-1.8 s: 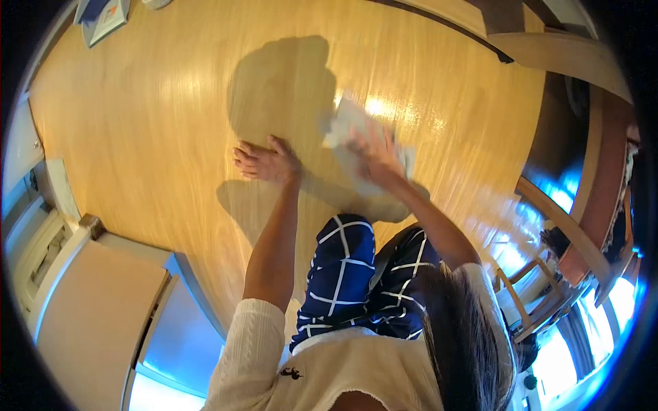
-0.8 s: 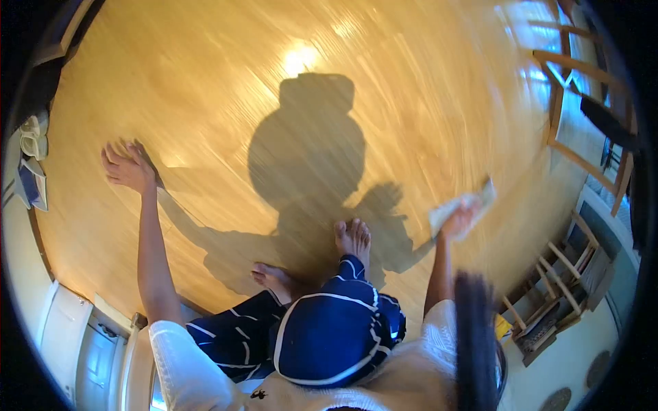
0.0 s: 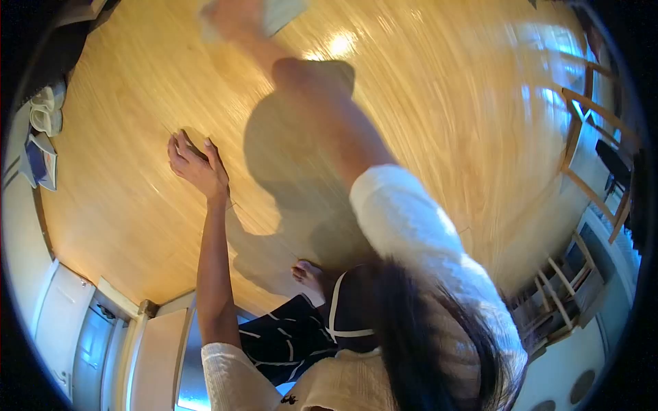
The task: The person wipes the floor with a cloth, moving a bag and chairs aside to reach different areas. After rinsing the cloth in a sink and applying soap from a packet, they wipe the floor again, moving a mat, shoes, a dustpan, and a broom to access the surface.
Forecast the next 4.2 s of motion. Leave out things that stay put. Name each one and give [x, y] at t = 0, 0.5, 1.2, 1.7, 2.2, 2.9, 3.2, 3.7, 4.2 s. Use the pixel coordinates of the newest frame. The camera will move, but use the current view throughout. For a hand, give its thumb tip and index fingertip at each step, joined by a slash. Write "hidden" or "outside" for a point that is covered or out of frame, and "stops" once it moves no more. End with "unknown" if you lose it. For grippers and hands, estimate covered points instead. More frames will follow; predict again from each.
pink-gray cleaning cloth: [257, 15] [475, 224] [255, 90] [233, 255] [314, 206] [282, 291] outside outside outside
left hand: [208, 138]/[181, 132] [225, 157]/[197, 141] [259, 272]/[219, 268] [186, 242]/[159, 248] [198, 231]/[158, 235] [240, 306]/[211, 283] outside outside outside
right hand: [198, 28]/outside [469, 216]/[483, 213] [233, 104]/[217, 71] [239, 260]/[214, 258] [314, 214]/[287, 205] [265, 280]/[273, 270] outside outside outside

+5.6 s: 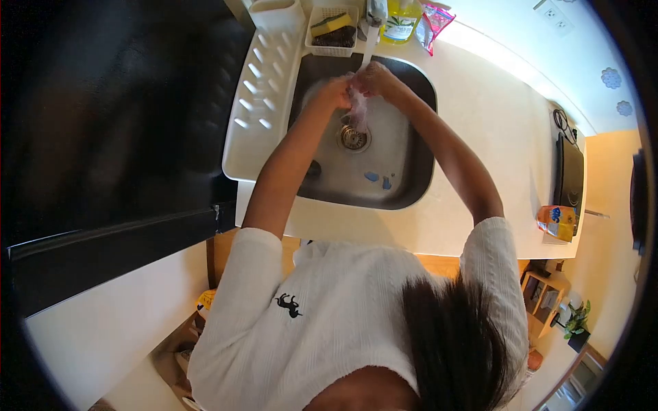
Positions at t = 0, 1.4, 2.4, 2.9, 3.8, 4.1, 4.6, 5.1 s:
pink-gray cleaning cloth: [357, 103] [332, 132] [375, 165] [380, 159] [369, 132] [350, 118] [343, 126] [356, 124]
left hand: [357, 77]/[364, 78] [337, 120]/[342, 123] [370, 177]/[370, 176] [387, 177]/[392, 174] [363, 116]/[364, 122] [362, 115]/[364, 125] [343, 114]/[348, 122] [343, 115]/[349, 116]
right hand: [355, 61]/[351, 72] [337, 119]/[344, 116] [381, 124]/[381, 129] [380, 123]/[380, 129] [389, 121]/[383, 124] [352, 115]/[351, 124] [343, 121]/[348, 121] [364, 111]/[370, 107]

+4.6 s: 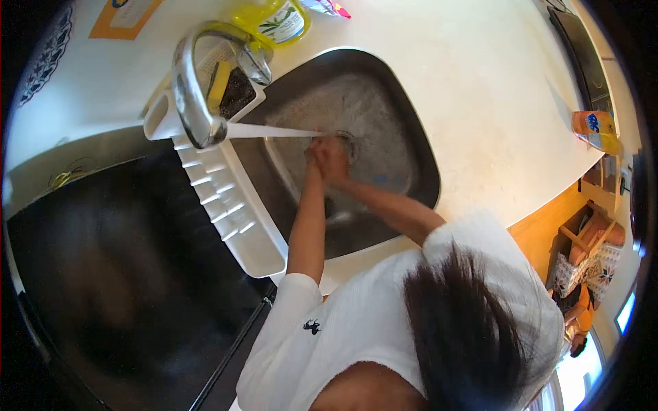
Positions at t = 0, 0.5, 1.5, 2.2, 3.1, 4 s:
pink-gray cleaning cloth: [321, 147] [331, 134] [323, 147] [315, 158] [309, 152] [328, 144]
left hand: [312, 133]/[323, 135] [313, 137]/[319, 131] [306, 138]/[319, 135] [306, 142]/[316, 139] [299, 142]/[306, 137] [302, 142]/[303, 136]
right hand: [316, 147]/[321, 140] [329, 116]/[332, 106] [314, 141]/[318, 131] [308, 148]/[315, 141] [299, 160]/[301, 149] [333, 115]/[333, 101]

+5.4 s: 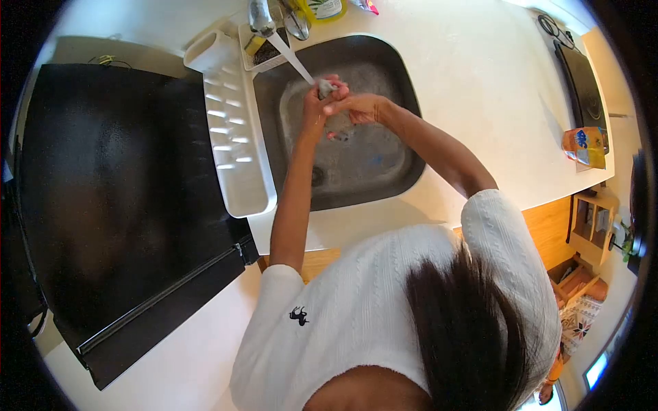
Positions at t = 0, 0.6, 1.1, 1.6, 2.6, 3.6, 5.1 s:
pink-gray cleaning cloth: [334, 108] [319, 119] [289, 102] [322, 130] [421, 92] [421, 92] [434, 106]
pink soap packet: [367, 5] [367, 5] [367, 5] [367, 5] [455, 99] [456, 106] outside
left hand: [344, 88]/[339, 81] [295, 91]/[306, 106] [273, 102]/[271, 103] [312, 141]/[326, 122] [465, 117]/[465, 109] [464, 127]/[466, 132] [443, 148]/[422, 124]
right hand: [323, 111]/[316, 107] [326, 141]/[331, 131] [305, 93]/[304, 91] [340, 33]/[326, 15] [466, 113]/[457, 103] [451, 96]/[450, 96] [427, 68]/[423, 50]

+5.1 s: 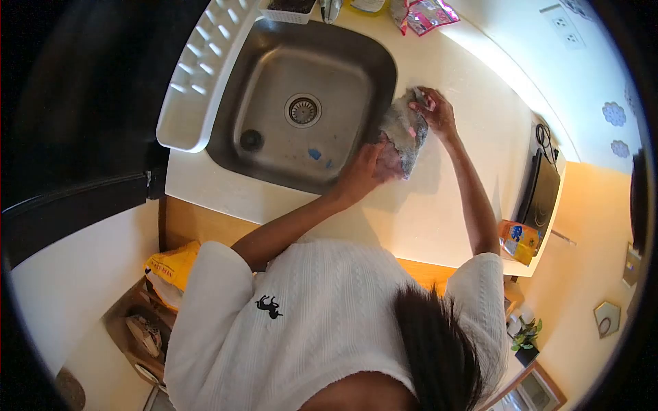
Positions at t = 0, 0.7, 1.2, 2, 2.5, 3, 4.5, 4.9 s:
pink-gray cleaning cloth: [402, 136] [310, 69] [321, 70] [304, 82] [321, 94] [319, 87] [303, 85] [327, 103]
left hand: [388, 175]/[381, 145] [301, 65]/[314, 57] [329, 12]/[333, 18] [276, 60]/[310, 65] [313, 88]/[320, 93] [308, 83]/[315, 87] [268, 49]/[276, 71] [293, 91]/[297, 98]
right hand: [414, 102]/[422, 87] [334, 54]/[326, 56] [306, 56]/[310, 54] [292, 63]/[292, 53] [334, 75]/[318, 81] [318, 88]/[309, 90] [276, 102]/[286, 101] [301, 130]/[306, 121]

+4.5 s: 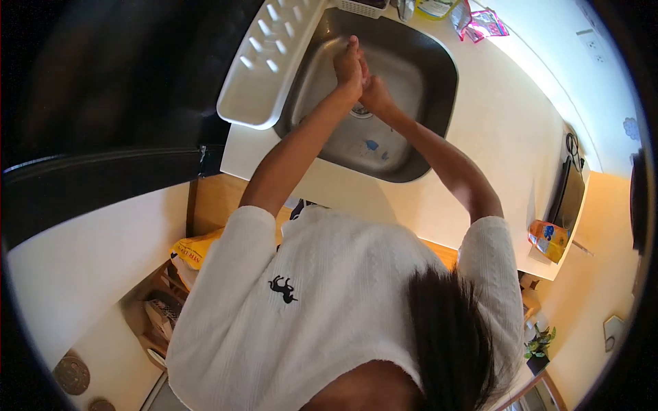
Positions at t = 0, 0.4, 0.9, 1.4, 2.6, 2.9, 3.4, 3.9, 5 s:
pink-gray cleaning cloth: [363, 77] [383, 95] [382, 96] [352, 230] [419, 268] [419, 268] [416, 240] [450, 233] [401, 212]
left hand: [351, 36]/[357, 58] [363, 81]/[364, 88] [376, 183]/[362, 176] [344, 307]/[335, 304] [453, 325]/[453, 325] [454, 327]/[453, 326] [387, 256]/[379, 259] [380, 257]/[373, 262] [371, 219]/[366, 216]
right hand: [348, 88]/[355, 90] [364, 119]/[368, 111] [408, 97]/[394, 69] [348, 312]/[333, 305] [472, 314]/[473, 310] [457, 305]/[457, 305] [417, 245]/[412, 241] [449, 223]/[457, 219] [398, 212]/[399, 201]

